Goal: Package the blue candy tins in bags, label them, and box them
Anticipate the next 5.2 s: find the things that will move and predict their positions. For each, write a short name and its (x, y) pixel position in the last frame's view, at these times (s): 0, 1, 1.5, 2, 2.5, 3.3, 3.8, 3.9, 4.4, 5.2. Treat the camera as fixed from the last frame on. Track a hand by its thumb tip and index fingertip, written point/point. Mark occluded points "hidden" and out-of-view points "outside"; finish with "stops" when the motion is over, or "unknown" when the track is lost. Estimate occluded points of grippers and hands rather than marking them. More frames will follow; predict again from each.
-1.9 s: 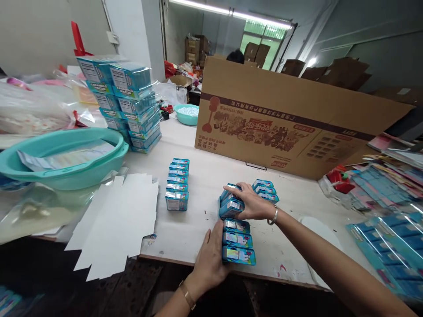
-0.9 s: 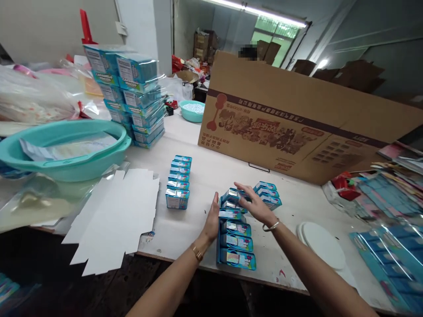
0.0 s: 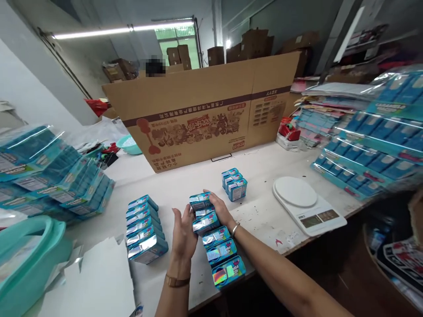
bunch of three blue candy tins: (204, 213) (212, 221) (211, 221) (211, 221) (193, 171) stops
blue display tray with candy tins: (215, 244) (219, 252) (218, 253) (218, 253) (198, 188) stops
white and blue foldable cardboard tray: (93, 289) (93, 289) (93, 289) (93, 289) (93, 289) (103, 306) outside outside outside (191, 309)
left hand: (178, 205)/(196, 198) (189, 220)/(200, 210) (186, 223)/(195, 213) (196, 271)/(192, 244) (199, 198)/(188, 196) outside outside outside outside (138, 316)/(146, 264)
right hand: (208, 194)/(201, 191) (219, 203)/(210, 203) (218, 205)/(213, 195) (239, 236)/(235, 215) (206, 190)/(210, 182) (147, 278)/(153, 262) (121, 304)/(126, 276) (122, 296)/(121, 280) (104, 296)/(96, 293) (205, 257)/(197, 227)

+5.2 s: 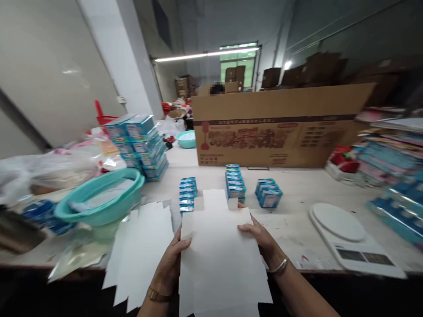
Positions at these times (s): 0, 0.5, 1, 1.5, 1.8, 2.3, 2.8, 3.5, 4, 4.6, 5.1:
white and blue foldable cardboard tray: (220, 260) (254, 267) (246, 266) (248, 269) (249, 270) (234, 268) (238, 249) (240, 254) (244, 260) (255, 273) (251, 269)
left hand: (193, 239)/(193, 218) (234, 219)/(229, 211) (226, 214)/(229, 209) (229, 216)/(232, 210) (231, 220)/(228, 205) unknown
right hand: (241, 226)/(233, 208) (253, 213)/(251, 217) (244, 211)/(238, 211) (238, 209)/(235, 215) (238, 220)/(232, 215) (239, 222)/(235, 220) (261, 226)/(266, 228) (262, 220)/(267, 231) (265, 223)/(267, 226) (278, 237)/(265, 222) (270, 231)/(270, 230)

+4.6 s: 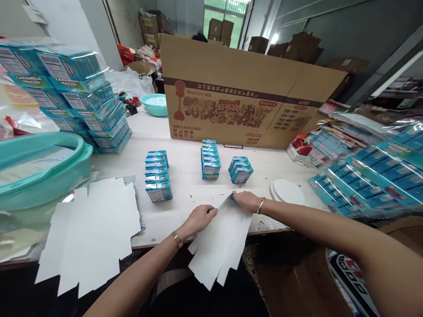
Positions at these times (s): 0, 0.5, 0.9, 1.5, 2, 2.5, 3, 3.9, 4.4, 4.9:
white and blue foldable cardboard tray: (221, 240) (217, 237) (213, 226) (211, 223) (211, 217) (225, 218) (213, 223) (206, 229) (207, 233) (208, 228)
left hand: (216, 210)/(218, 217) (221, 210)/(220, 216) (219, 207)/(213, 211) (199, 210)/(204, 212) (201, 206)/(203, 208) (211, 187)/(205, 179) (204, 206)/(198, 185) (200, 188)/(198, 187) (200, 187)/(195, 188) unknown
right hand: (243, 208)/(233, 196) (237, 204)/(237, 202) (235, 191)/(236, 194) (229, 205)/(225, 205) (232, 212)/(223, 208) (233, 213)/(227, 198) (221, 199)/(223, 184) (213, 195)/(213, 190) (213, 197)/(209, 196) (220, 189)/(213, 195)

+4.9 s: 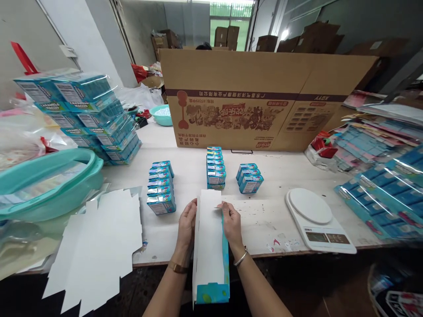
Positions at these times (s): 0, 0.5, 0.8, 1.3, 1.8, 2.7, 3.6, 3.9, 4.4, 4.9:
white and blue foldable cardboard tray: (211, 248) (211, 252) (214, 253) (216, 256) (215, 264) (206, 239) (218, 237) (218, 239) (228, 243) (219, 248)
right hand: (224, 203)/(218, 208) (222, 204)/(215, 205) (223, 203)/(217, 209) (226, 202)/(220, 210) (220, 217)/(215, 214) unknown

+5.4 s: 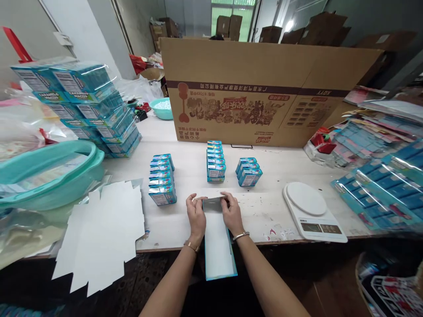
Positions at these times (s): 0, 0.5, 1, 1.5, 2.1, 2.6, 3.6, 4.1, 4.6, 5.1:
white and blue foldable cardboard tray: (218, 240) (219, 248) (221, 249) (220, 247) (215, 229) (204, 219) (204, 219) (204, 209) stops
bunch of three blue candy tins: (162, 190) (162, 190) (162, 190) (162, 190) (162, 190) (162, 190) (189, 181) (207, 222) (210, 221) (210, 221)
bunch of three blue candy tins: (162, 165) (162, 165) (162, 165) (162, 165) (162, 165) (162, 165) (162, 165) (162, 165) (162, 165) (186, 174)
left hand: (198, 199)/(199, 194) (205, 204)/(208, 201) (204, 211)/(209, 213) unknown
right hand: (222, 199)/(219, 195) (218, 214)/(213, 204) unknown

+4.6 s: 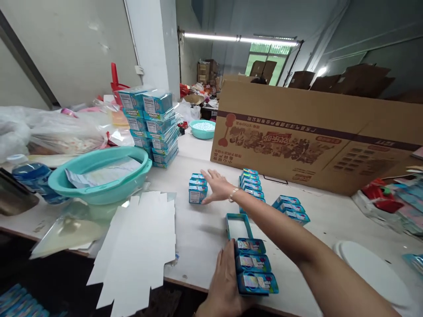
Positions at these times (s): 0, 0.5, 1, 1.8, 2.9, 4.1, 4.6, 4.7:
white and blue foldable cardboard tray: (243, 249) (242, 251) (245, 257) (248, 254) (245, 252) (253, 241) (263, 181) (263, 182)
bunch of three blue candy tins: (254, 265) (254, 265) (254, 265) (254, 265) (248, 268) (251, 254) (262, 186) (262, 186)
bunch of three blue candy tins: (198, 188) (227, 200) (240, 223) (235, 223) (237, 222) (244, 208) (263, 163) (263, 164)
right hand: (204, 206)/(202, 172) (226, 215)/(215, 186) (238, 246)/(225, 206) (230, 245)/(222, 208) (241, 225)/(237, 208) (269, 243)/(258, 220) (274, 174)/(267, 167) (275, 175)/(267, 169)

